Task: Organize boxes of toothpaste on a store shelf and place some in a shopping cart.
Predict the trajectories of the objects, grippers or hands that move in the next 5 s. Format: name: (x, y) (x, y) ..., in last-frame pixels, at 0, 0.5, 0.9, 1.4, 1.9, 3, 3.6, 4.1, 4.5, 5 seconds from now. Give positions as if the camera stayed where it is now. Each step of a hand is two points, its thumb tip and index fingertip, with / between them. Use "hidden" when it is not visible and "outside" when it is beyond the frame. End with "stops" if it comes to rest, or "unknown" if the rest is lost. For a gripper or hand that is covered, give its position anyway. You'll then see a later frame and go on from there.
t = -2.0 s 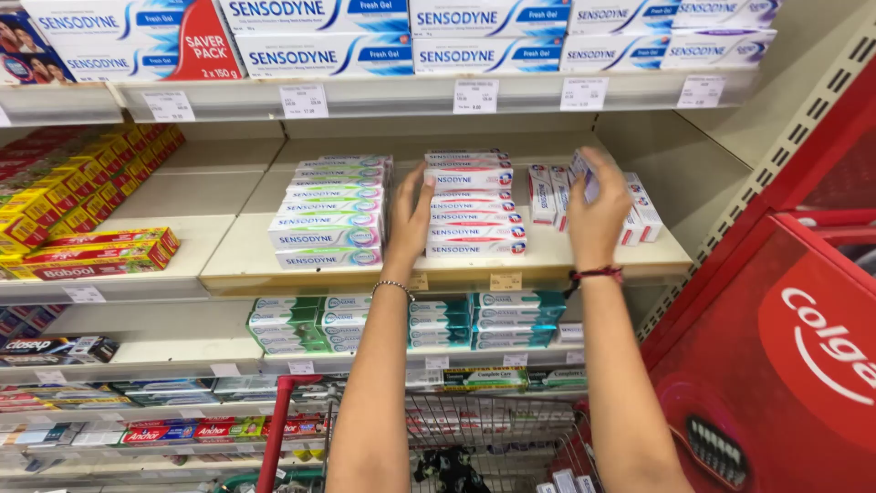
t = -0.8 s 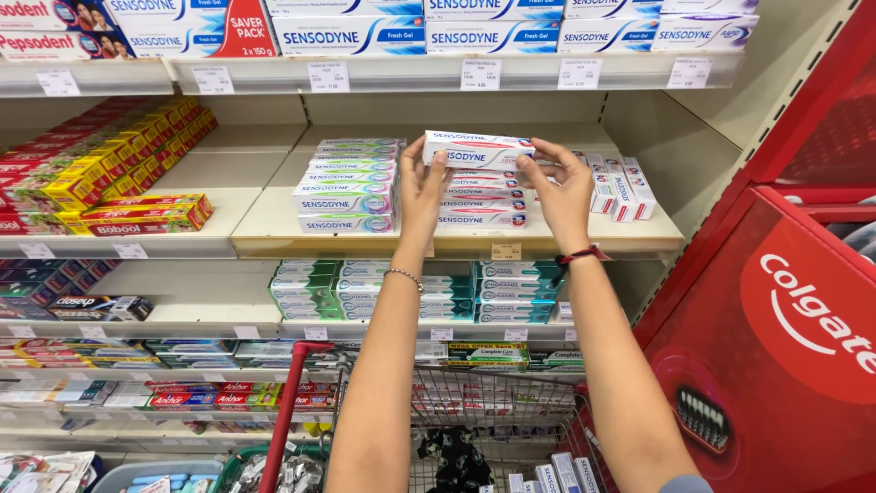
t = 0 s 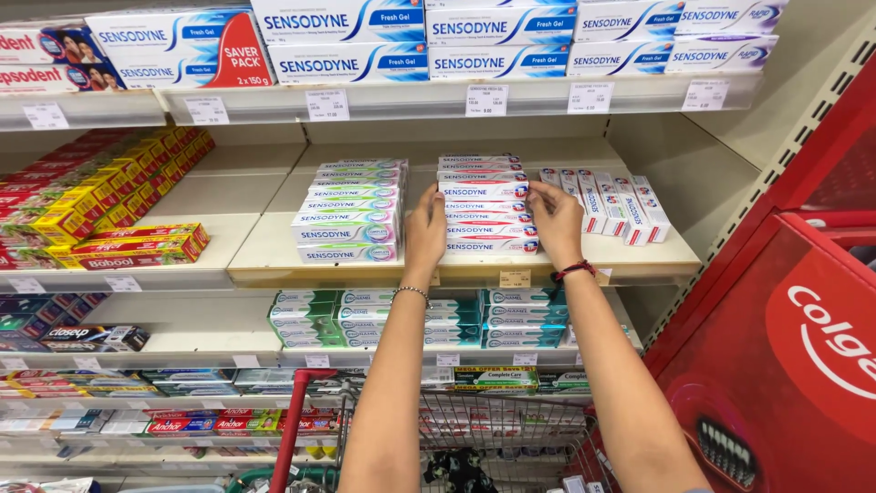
white and red Sensodyne toothpaste box: (631, 210) (631, 210) (631, 210) (684, 215) (640, 192) (496, 190) (492, 193) (494, 189) (493, 198) (493, 198)
white and red Sensodyne toothpaste box: (650, 208) (650, 208) (650, 208) (650, 208) (650, 208) (650, 208) (650, 208) (650, 208) (667, 201) (681, 216)
left hand: (438, 194)/(436, 185) (441, 192)/(429, 179) (523, 207)/(538, 185) (632, 232)/(650, 210) (592, 201)/(590, 201) (456, 200)/(444, 176) (450, 204)/(442, 188) (457, 200)/(444, 185) (486, 202)/(484, 178) (665, 236)/(669, 218)
right hand: (532, 194)/(530, 184) (544, 189)/(536, 177) (637, 211)/(648, 182) (659, 229)/(678, 209) (607, 232)/(622, 196) (535, 202)/(540, 187) (533, 203)/(536, 193) (540, 199)/(540, 188) (653, 210)/(672, 183) (686, 236)/(712, 221)

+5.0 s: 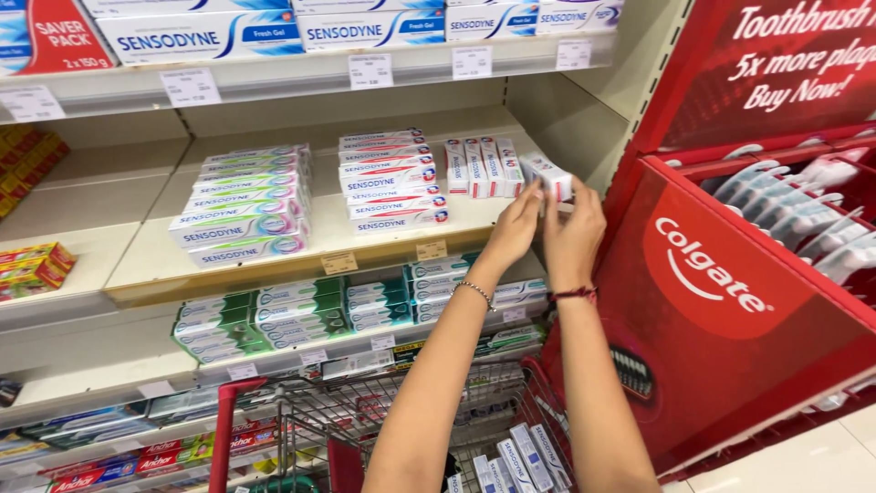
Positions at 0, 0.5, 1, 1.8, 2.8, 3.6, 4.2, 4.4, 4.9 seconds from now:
white and red Sensodyne toothpaste box: (546, 175) (469, 162) (412, 142) (368, 184) (367, 198) (357, 197) stops
white and red Sensodyne toothpaste box: (511, 166) (511, 166) (511, 166) (511, 166) (511, 166) (511, 166) (507, 169) (523, 158) (411, 183)
left hand: (539, 196)/(543, 179) (439, 183)/(440, 172) (391, 195)/(382, 177) (350, 206)/(324, 179) (336, 205)/(323, 191) (340, 226)/(329, 208) (344, 231)/(299, 206) (369, 226)/(359, 197) (414, 220)/(395, 184)
right hand: (552, 192)/(570, 176) (492, 189)/(505, 158) (406, 183)/(416, 150) (416, 191)/(426, 165) (428, 192)/(435, 173) (430, 212)/(429, 186) (509, 189)/(518, 166) (524, 186)/(538, 164) (425, 242)/(436, 207)

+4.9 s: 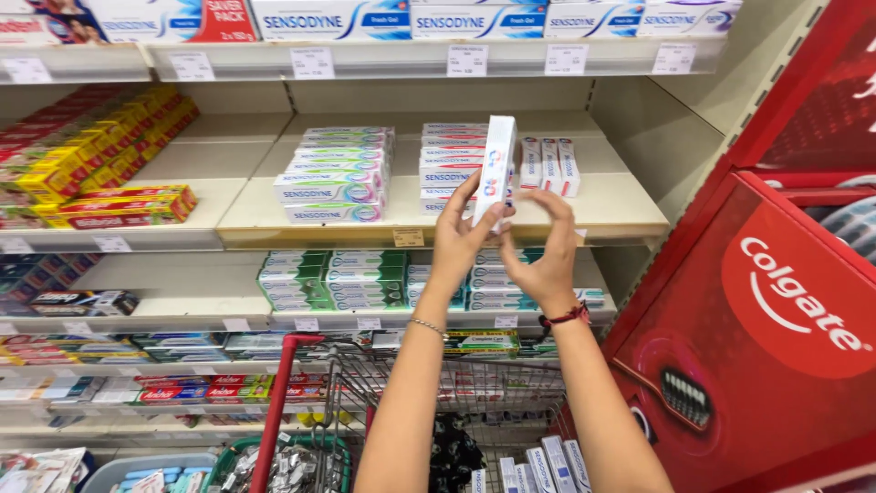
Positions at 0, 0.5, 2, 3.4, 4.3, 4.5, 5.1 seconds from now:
white and red Sensodyne toothpaste box: (495, 171) (472, 200) (469, 203) (451, 208) stops
left hand: (497, 209)/(482, 170) (445, 217)/(446, 186) (496, 210)/(463, 154) (441, 217)/(411, 193) (440, 217)/(412, 196) (442, 217)/(406, 192) (420, 198)/(384, 169)
right hand: (505, 232)/(526, 198) (513, 214)/(530, 189) (487, 230)/(511, 164) (488, 216)/(514, 190) (492, 217)/(513, 192) (497, 211)/(523, 185) (581, 174)/(594, 154)

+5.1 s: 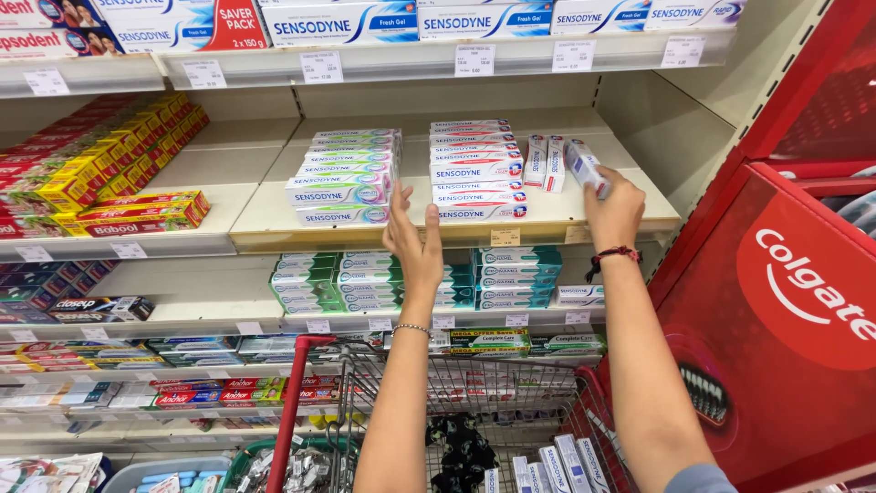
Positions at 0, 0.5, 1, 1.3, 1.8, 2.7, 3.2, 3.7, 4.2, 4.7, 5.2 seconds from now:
white and red Sensodyne toothpaste box: (587, 168) (539, 151) (492, 178) (491, 192) (475, 192) (473, 198) (473, 198) (473, 198) hidden hidden hidden
white and red Sensodyne toothpaste box: (554, 163) (554, 163) (554, 163) (554, 163) (554, 163) (554, 163) (565, 178) (558, 179) (494, 195) (482, 207) (478, 204)
left hand: (434, 208)/(399, 182) (546, 207)/(517, 166) (464, 196)/(447, 164) (478, 202)/(471, 183) (454, 197)/(435, 175) (438, 200)/(417, 184) (525, 230)/(524, 206) (557, 226)/(538, 192) (463, 204)/(445, 171) (450, 215)/(429, 195) (447, 214)/(426, 194)
right hand: (587, 185)/(599, 166) (528, 209)/(556, 169) (534, 187)/(543, 159) (515, 189)/(534, 164) (506, 201)/(519, 179) (542, 189)/(543, 174) (569, 196)/(575, 185) (565, 242)/(597, 189) (533, 208)/(542, 186) (520, 217)/(526, 203) (519, 211)/(525, 202)

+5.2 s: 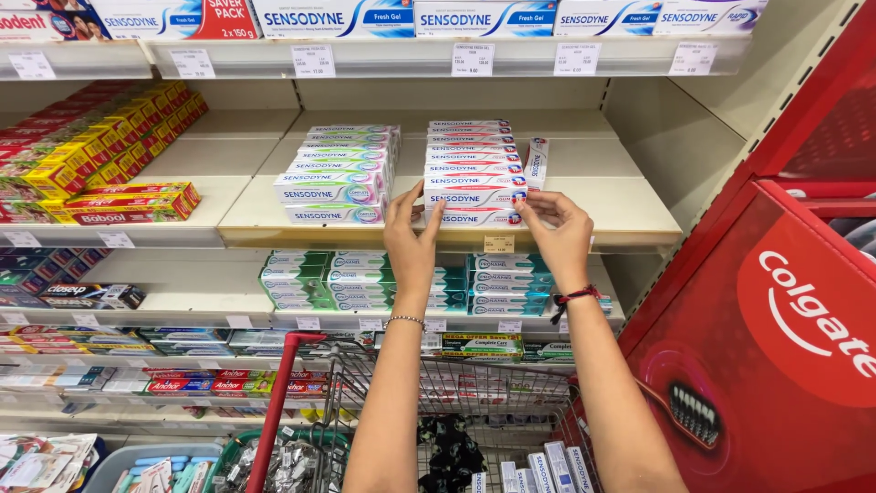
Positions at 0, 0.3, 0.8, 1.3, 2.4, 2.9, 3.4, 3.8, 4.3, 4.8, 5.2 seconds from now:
white and red Sensodyne toothpaste box: (537, 163) (537, 163) (571, 166) (537, 156) (475, 98) (469, 102) (464, 117) (466, 118) (466, 118) (466, 118) hidden
left hand: (443, 204)/(423, 181) (426, 198)/(407, 180) (415, 195)/(396, 176) (536, 198)/(511, 144) (434, 115)/(423, 90) (411, 102)/(419, 98) (404, 113)/(424, 117) (407, 121)/(426, 131) (404, 124)/(425, 136) (391, 162)/(380, 166) (418, 357)/(429, 352)
right hand: (521, 205)/(528, 195) (549, 178)/(559, 155) (583, 177)/(593, 164) (572, 191)/(570, 182) (524, 115)/(536, 75) (521, 118)/(520, 107) (525, 116)/(501, 119) (529, 117)/(511, 128) (541, 132)/(527, 148) (570, 158)/(554, 171) (519, 349)/(517, 346)

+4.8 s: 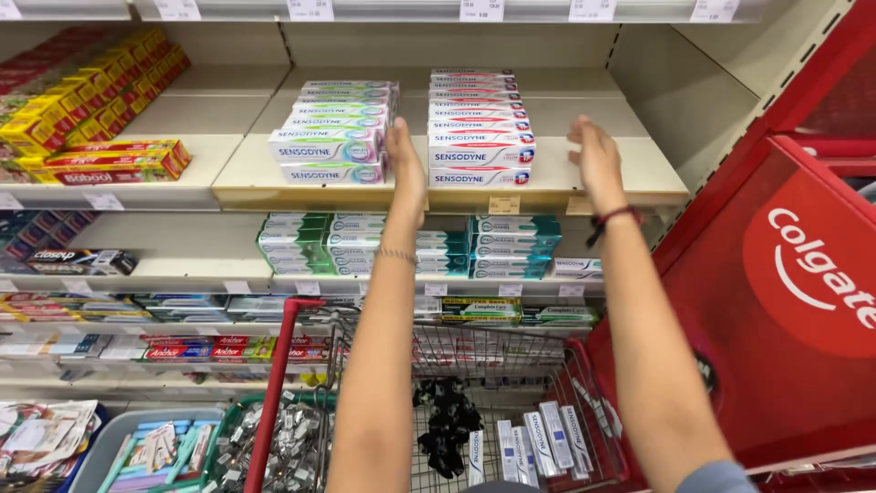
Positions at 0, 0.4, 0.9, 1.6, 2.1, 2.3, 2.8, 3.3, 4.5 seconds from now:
white and teal Sensodyne toothpaste box: (475, 457) (475, 457) (475, 457) (457, 470) (449, 458) (464, 468) (473, 446) hidden (517, 309)
black patterned cloth: (446, 425) (446, 425) (446, 425) (443, 393) (456, 414) (489, 437) (497, 416) (493, 388) (517, 371)
left hand: (400, 121)/(388, 127) (428, 317)/(438, 313) (448, 483)/(446, 479) outside (449, 478)/(444, 468) (466, 488)/(460, 477) (476, 481)/(463, 448) (483, 431)/(497, 434) (516, 354)/(502, 320)
right hand: (581, 118)/(564, 132) (526, 310)/(525, 307) (488, 490)/(492, 470) (440, 437)/(453, 392) (480, 437)/(474, 430) (505, 429)/(510, 450) (488, 439)/(503, 452) (491, 428)/(494, 416) (525, 337)/(532, 323)

